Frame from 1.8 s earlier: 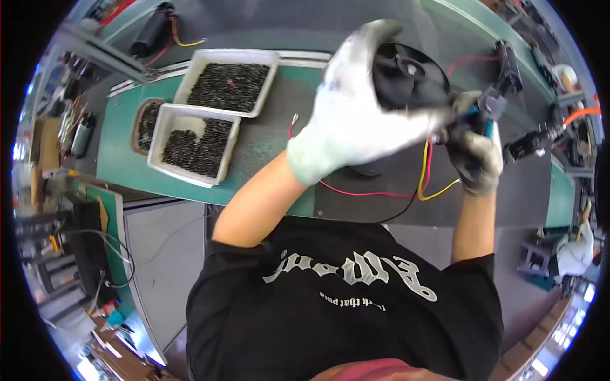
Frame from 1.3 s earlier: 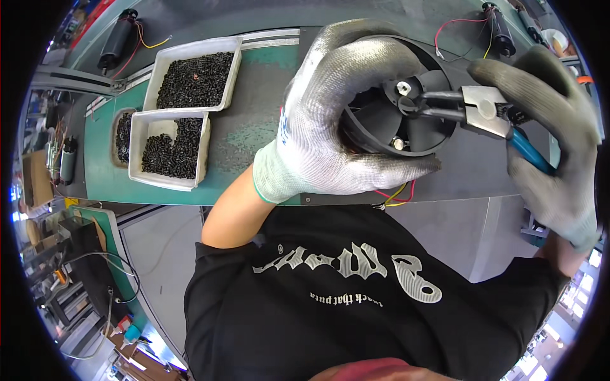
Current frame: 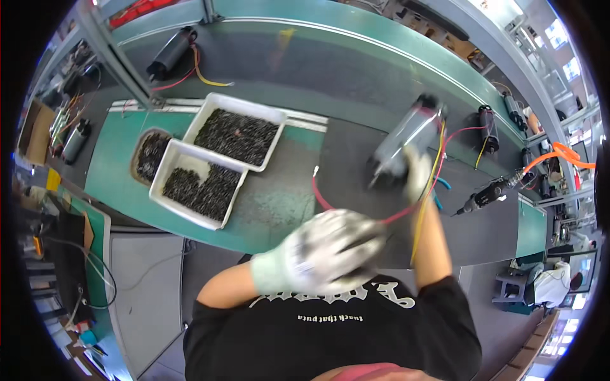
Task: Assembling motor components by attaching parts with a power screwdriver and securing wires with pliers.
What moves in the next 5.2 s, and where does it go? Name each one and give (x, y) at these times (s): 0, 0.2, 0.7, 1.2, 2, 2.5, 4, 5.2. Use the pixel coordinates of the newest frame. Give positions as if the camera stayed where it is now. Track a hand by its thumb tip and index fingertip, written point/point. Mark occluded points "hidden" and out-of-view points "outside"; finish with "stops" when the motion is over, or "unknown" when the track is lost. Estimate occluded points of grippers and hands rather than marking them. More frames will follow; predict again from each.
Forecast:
grey cylindrical motor with wires: (405, 141) (429, 86) (440, 91) stops
grey cylindrical motor with wires: (172, 53) (172, 53) (169, 55) (186, 43) (361, 105) (356, 136) (365, 154) (360, 163)
power screwdriver with orange hose: (491, 193) (491, 193) (491, 193) (491, 193) (491, 193) (491, 193) (475, 213) (425, 188)
left hand: (369, 272)/(381, 244) (232, 265)/(235, 256) (118, 178)/(110, 177) (121, 182)/(112, 178) (342, 224)/(325, 181) (388, 256)/(399, 232) (371, 193)/(380, 193) (354, 195)/(365, 200)
right hand: (407, 148)/(403, 139) (422, 76)/(413, 88) (168, 57)/(170, 62) (178, 65)/(192, 56) (383, 139)/(391, 140) (357, 184)/(366, 188) (531, 222)/(534, 195) (474, 185)/(474, 169)

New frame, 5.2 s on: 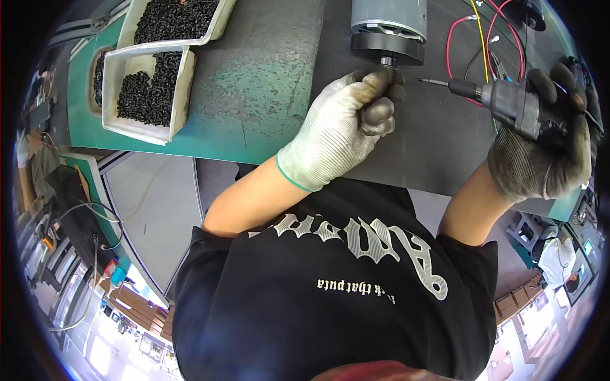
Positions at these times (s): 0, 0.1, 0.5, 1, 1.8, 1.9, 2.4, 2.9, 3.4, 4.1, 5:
grey cylindrical motor with wires: (389, 19) (388, 20) (392, 20) (398, 23) outside outside outside outside outside (390, 14) (393, 17)
power screwdriver with orange hose: (519, 107) (516, 103) (508, 87) (500, 84) (557, 124) (548, 127) (529, 133) (533, 138) (570, 190) (523, 117) (487, 84)
left hand: (376, 71)/(396, 81) (370, 69)/(397, 80) (385, 75)/(399, 80) (403, 80)/(407, 82) (397, 77)/(410, 92) (395, 80)/(407, 93) (145, 74)/(139, 71) (137, 71)/(130, 70) (402, 87)/(421, 97) (382, 63)/(394, 77) (388, 66)/(400, 83)
right hand: (583, 152)/(591, 126) (584, 152)/(591, 124) (583, 144)/(586, 113) (570, 120)/(558, 74) unknown

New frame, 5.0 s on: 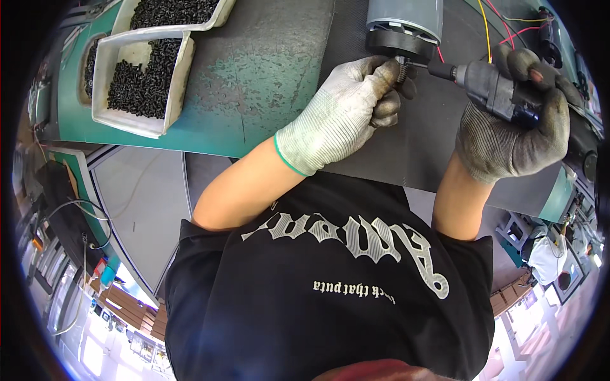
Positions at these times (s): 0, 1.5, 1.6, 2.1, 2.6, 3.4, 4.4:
grey cylindrical motor with wires: (404, 19) outside outside outside outside outside outside
blue-handled pliers: hidden (557, 151) (551, 150) (542, 138) (548, 122) (473, 60) outside
power screwdriver with orange hose: (500, 93) hidden hidden hidden hidden (583, 120) (583, 120)
left hand: (398, 67)/(407, 84) (93, 53)/(89, 51) (98, 50)/(94, 47) (86, 53)/(86, 52) (79, 60)/(77, 53) outside/(349, 26) outside
right hand: (552, 104)/(551, 82) (546, 146)/(551, 142) (542, 146)/(546, 140) (540, 143)/(538, 133) (536, 128)/(543, 112) (476, 92)/(498, 12) (481, 1)/outside

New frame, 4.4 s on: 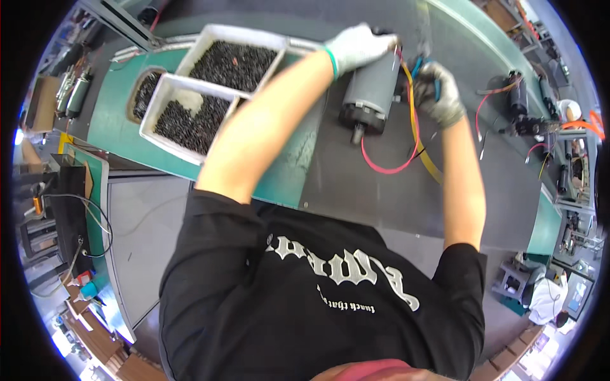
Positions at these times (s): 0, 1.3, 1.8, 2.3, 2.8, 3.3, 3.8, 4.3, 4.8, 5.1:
grey cylindrical motor with wires: (372, 84) (396, 152) (419, 98) (448, 37) stops
grey cylindrical motor with wires: (151, 13) (151, 13) (151, 13) (151, 13) outside outside (379, 82) (377, 102) stops
blue-handled pliers: (423, 65) (475, 114) (457, 133) stops
power screwdriver with orange hose: (534, 126) (534, 126) (534, 126) (534, 126) (534, 126) (534, 126) (534, 126) (534, 126) (524, 113) (529, 134)
left hand: (400, 43)/(374, 45) (402, 207)/(416, 126) (414, 220)/(451, 157) (99, 121)/(94, 120) (127, 112)/(115, 113) (124, 109)/(112, 112) (179, 68)/(177, 59) (243, 47)/(233, 42) (234, 48)/(227, 45) (233, 56)/(228, 42)
right hand: (428, 71)/(421, 70) (468, 116)/(477, 97) (424, 109)/(412, 94) outside (157, 10)/(156, 18) (295, 0)/(310, 3) (368, 143)/(373, 158) (525, 187)/(519, 175) (522, 119)/(517, 105) (523, 133)/(527, 120)

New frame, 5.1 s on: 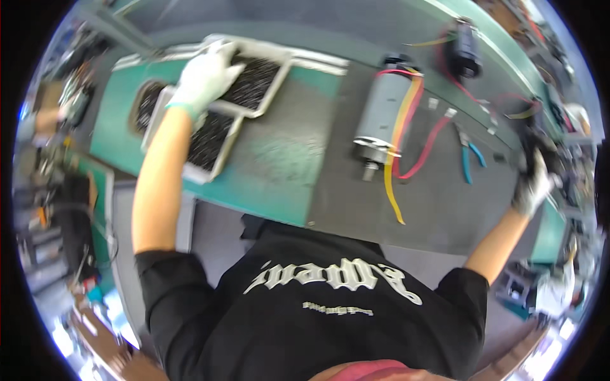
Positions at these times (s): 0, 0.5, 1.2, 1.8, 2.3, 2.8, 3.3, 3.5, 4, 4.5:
power screwdriver with orange hose: (539, 152) (481, 202) (471, 199) (467, 209) (466, 194) (455, 190) (457, 186) (457, 188) (434, 209) (447, 198)
left hand: (237, 65)/(231, 49) (233, 69)/(226, 60) (241, 62)/(237, 55) (223, 59)/(220, 50) (300, 119)/(313, 119) (355, 170)/(369, 174) (361, 159)/(371, 165) (370, 166)/(374, 168) (370, 188)/(373, 202) (370, 179)/(373, 191)
right hand: (533, 149)/(537, 135) (475, 209)/(484, 176) (471, 204)/(478, 168) (497, 221)/(501, 171) (504, 199)/(511, 147) (474, 186)/(476, 133) (479, 178)/(475, 131) (482, 178)/(477, 133) (473, 194)/(466, 147) (484, 190)/(475, 150)

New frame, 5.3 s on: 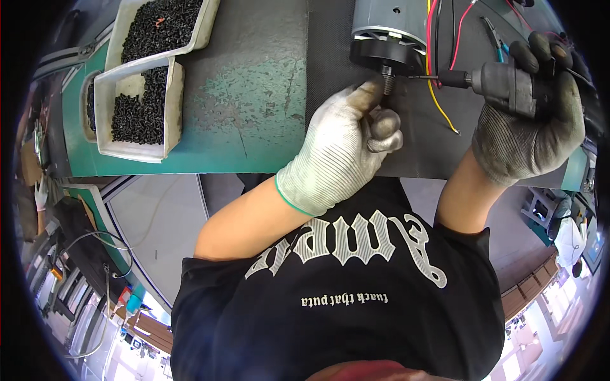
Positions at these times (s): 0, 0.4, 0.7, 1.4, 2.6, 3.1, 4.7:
grey cylindrical motor with wires: (391, 27) (394, 29) (392, 28) (373, 11) (373, 11) (373, 11) (380, 14)
power screwdriver with orange hose: (513, 90) (503, 95) (493, 94) (539, 108) hidden (544, 160) (580, 118)
small black screw: hidden hidden hidden hidden (395, 113) (396, 132) hidden
left hand: (371, 76)/(393, 94) (377, 79)/(393, 92) (385, 81)/(401, 95) (359, 96)/(339, 84) (364, 113)/(373, 109) (379, 115)/(389, 115) (388, 91)/(365, 92)
right hand: (579, 127)/(567, 69) (572, 122)/(557, 67) (548, 96)/(538, 58) (573, 116)/(573, 93) unknown

